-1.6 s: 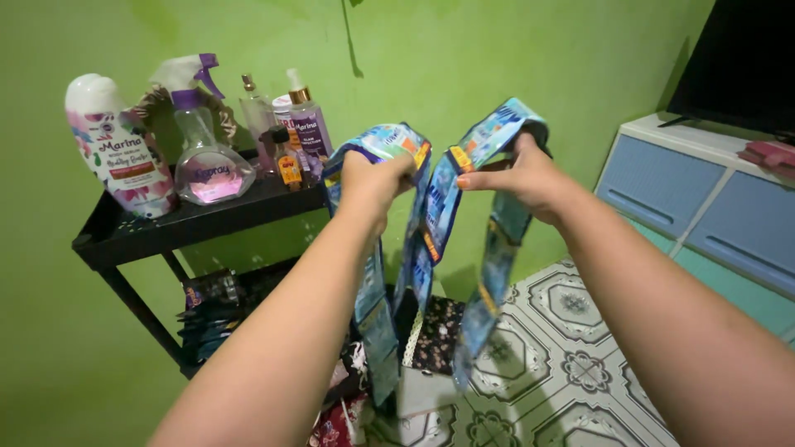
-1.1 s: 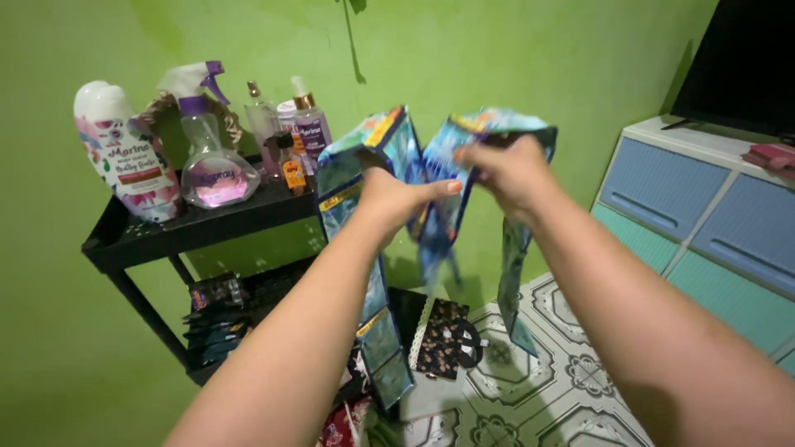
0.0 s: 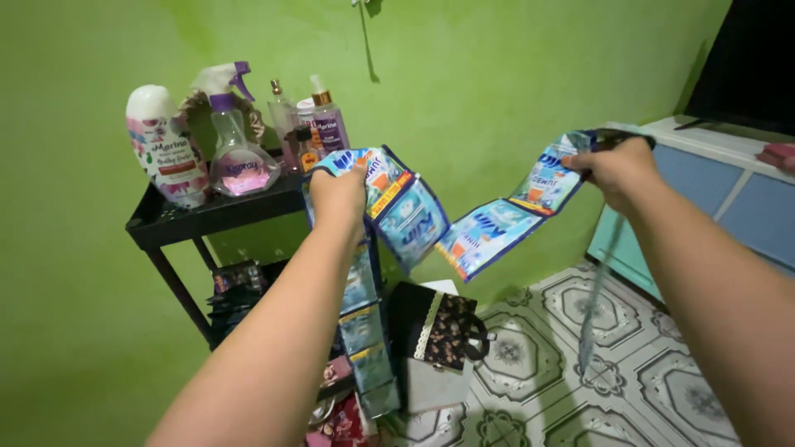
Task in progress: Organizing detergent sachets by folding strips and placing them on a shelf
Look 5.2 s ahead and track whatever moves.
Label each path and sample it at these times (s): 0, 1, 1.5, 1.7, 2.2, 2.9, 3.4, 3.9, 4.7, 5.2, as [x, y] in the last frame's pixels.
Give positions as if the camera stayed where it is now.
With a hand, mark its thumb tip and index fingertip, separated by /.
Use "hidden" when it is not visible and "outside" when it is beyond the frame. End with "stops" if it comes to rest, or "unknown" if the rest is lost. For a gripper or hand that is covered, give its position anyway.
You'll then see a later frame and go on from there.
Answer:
blue detergent sachet strip: [366, 261] [339, 272] [353, 266] [348, 257] [336, 232] [335, 232] [326, 235] [326, 236] [336, 228] [311, 234]
blue detergent sachet strip: [571, 192] [462, 243] [457, 269] [455, 238] [421, 251] [421, 189] [427, 293] [431, 324] stops
left hand: [362, 164]/[352, 166] [354, 176]/[340, 162] [368, 173]/[354, 154] [366, 167]/[352, 151] [351, 142]/[343, 122] [342, 146]/[334, 130] [340, 153]/[332, 139] [346, 149]/[333, 136] [322, 92]/[316, 96] [325, 98]/[332, 108]
right hand: [570, 164]/[586, 151] [469, 202]/[468, 188] [447, 220]/[452, 207] [445, 172]/[452, 157] [416, 200]/[416, 184] [433, 121]/[422, 101] [423, 272]/[428, 263] [404, 256]/[408, 239] [391, 178]/[377, 114] [366, 162]/[359, 105]

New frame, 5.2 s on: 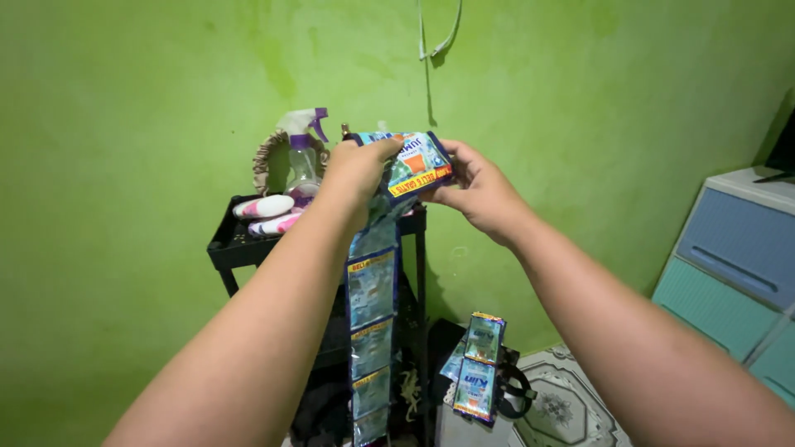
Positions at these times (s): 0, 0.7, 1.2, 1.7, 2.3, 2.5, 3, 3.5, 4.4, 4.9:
blue detergent sachet strip: [375, 261] [403, 254] [426, 248] [439, 283] [429, 265] [439, 260] [473, 226] [444, 270] [468, 209] [475, 215]
left hand: [399, 137]/[404, 146] [375, 119]/[408, 157] [420, 253]/[405, 211] [425, 233]/[431, 219] [412, 141]/[406, 131] [410, 129]/[382, 114] [438, 276]/[452, 258] [433, 160]/[420, 146] [465, 247]/[403, 184] [457, 219]/[435, 183]
right hand: [431, 196]/[428, 144] [410, 115]/[416, 119] [435, 74]/[436, 83] [459, 154]/[460, 170] [426, 224]/[426, 194] [432, 195]/[427, 167] [482, 121]/[503, 91] [483, 183]/[460, 178] [470, 148]/[480, 124] [498, 165]/[537, 132]

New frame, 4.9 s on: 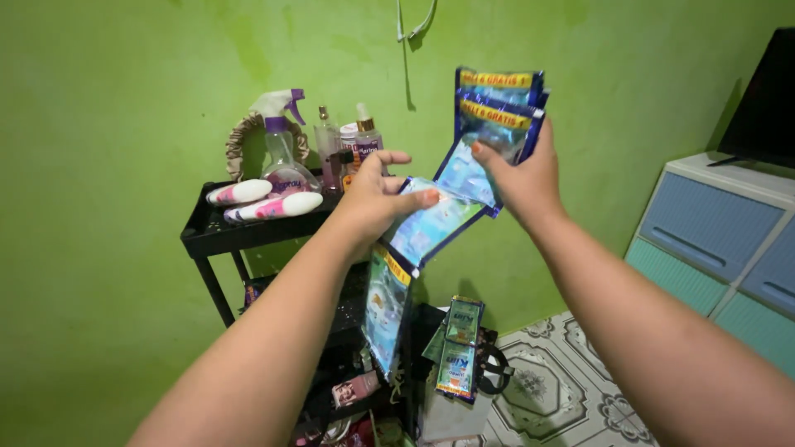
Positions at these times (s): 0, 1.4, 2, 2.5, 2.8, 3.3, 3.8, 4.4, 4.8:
blue detergent sachet strip: [453, 199] [428, 226] [373, 299] [340, 301] [340, 292] [334, 304] [328, 298] [319, 283] [319, 282]
left hand: [436, 202]/[412, 166] [417, 174]/[360, 151] [366, 269]/[367, 271] [327, 278]/[323, 279] [316, 276]/[313, 267] [320, 323]/[311, 302] [313, 314]/[305, 288] [305, 301]/[285, 277] [315, 297]/[281, 274]
right hand: [476, 146]/[514, 112] [433, 224]/[415, 228] [373, 285]/[366, 293] [358, 297]/[361, 291] [357, 317]/[358, 287] [357, 309]/[359, 288] [344, 314]/[343, 279] [329, 308]/[361, 260] [330, 303]/[344, 278]

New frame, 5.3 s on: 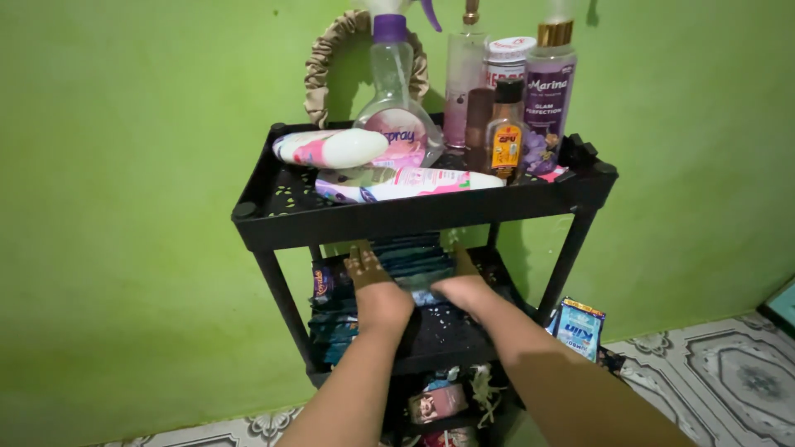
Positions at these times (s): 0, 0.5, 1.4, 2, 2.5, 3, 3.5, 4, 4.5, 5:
blue detergent sachet strip: [578, 330] [578, 330] [578, 330] [578, 330] [578, 330] [585, 383] [592, 374] [682, 357] outside outside
left hand: [402, 285]/[366, 251] [417, 290]/[370, 249] [589, 303]/[543, 321] [581, 298]/[573, 312] [543, 348]/[575, 371] [544, 376]/[564, 390] [561, 392]/[562, 394] [649, 284]/[631, 277] outside outside
right hand: [432, 286]/[459, 238] [442, 294]/[449, 261] outside/[716, 296] [771, 296]/[713, 302] [600, 354]/[587, 386] [559, 411]/[553, 413] [579, 395]/[587, 405] [717, 290]/[701, 277] outside outside

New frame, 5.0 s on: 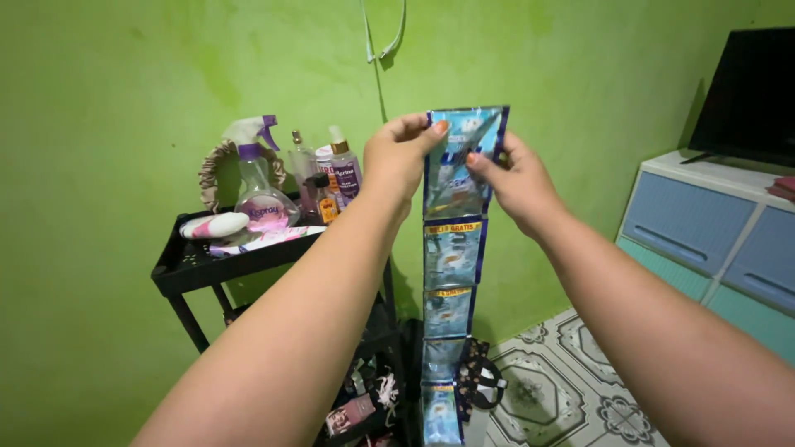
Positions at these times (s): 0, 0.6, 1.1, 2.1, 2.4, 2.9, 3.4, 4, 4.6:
blue detergent sachet strip: [452, 261] [460, 266] [450, 294] [475, 223] [469, 205] [457, 225] [479, 184] [485, 193] [424, 255]
left hand: [444, 125]/[434, 119] [446, 278]/[449, 262] [455, 188]/[450, 178] [448, 281]/[451, 271] [442, 181]/[444, 183] [439, 118]/[421, 127] [449, 264]/[456, 243] [449, 111]/[409, 119] [398, 184]/[375, 204]
right hand: [466, 161]/[471, 145] [470, 116]/[481, 115] [493, 170]/[487, 178] [480, 110]/[503, 79] [530, 136]/[559, 105] [492, 145]/[449, 160] [488, 134]/[497, 106] [473, 179]/[458, 185] [431, 249]/[409, 249]

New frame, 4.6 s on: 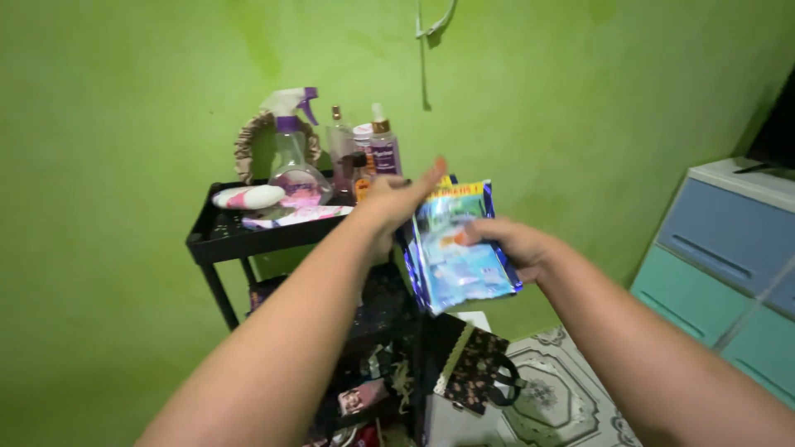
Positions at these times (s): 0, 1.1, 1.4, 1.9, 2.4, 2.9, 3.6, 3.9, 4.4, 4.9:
blue detergent sachet strip: [457, 246] [326, 326] stops
white and pink Marina lotion bottle: [248, 197] [248, 197] [248, 197] [248, 197] [254, 201] [260, 205] [232, 161] [212, 166] [223, 173] [227, 170]
white, pink and purple lotion bottle: [298, 217] [298, 217] [298, 217] [298, 217] [298, 217] [298, 217] [298, 217] [298, 217] [281, 232] [272, 207]
left hand: [436, 168]/[407, 187] [319, 336]/[308, 314] [307, 337]/[304, 306] [325, 311]/[289, 273] [289, 255]/[270, 206] [262, 231]/[257, 200] [242, 185]/[210, 160] [236, 181]/[209, 168] [239, 198]/[199, 165] [217, 200]/[183, 178]
right hand: [465, 240]/[440, 238] [338, 325]/[322, 310] [352, 345]/[337, 293] [317, 336]/[327, 262] [244, 212]/[274, 175] [285, 219]/[284, 187] [239, 188]/[258, 126] [248, 194]/[249, 156] [295, 246]/[327, 229] [271, 199]/[270, 177]

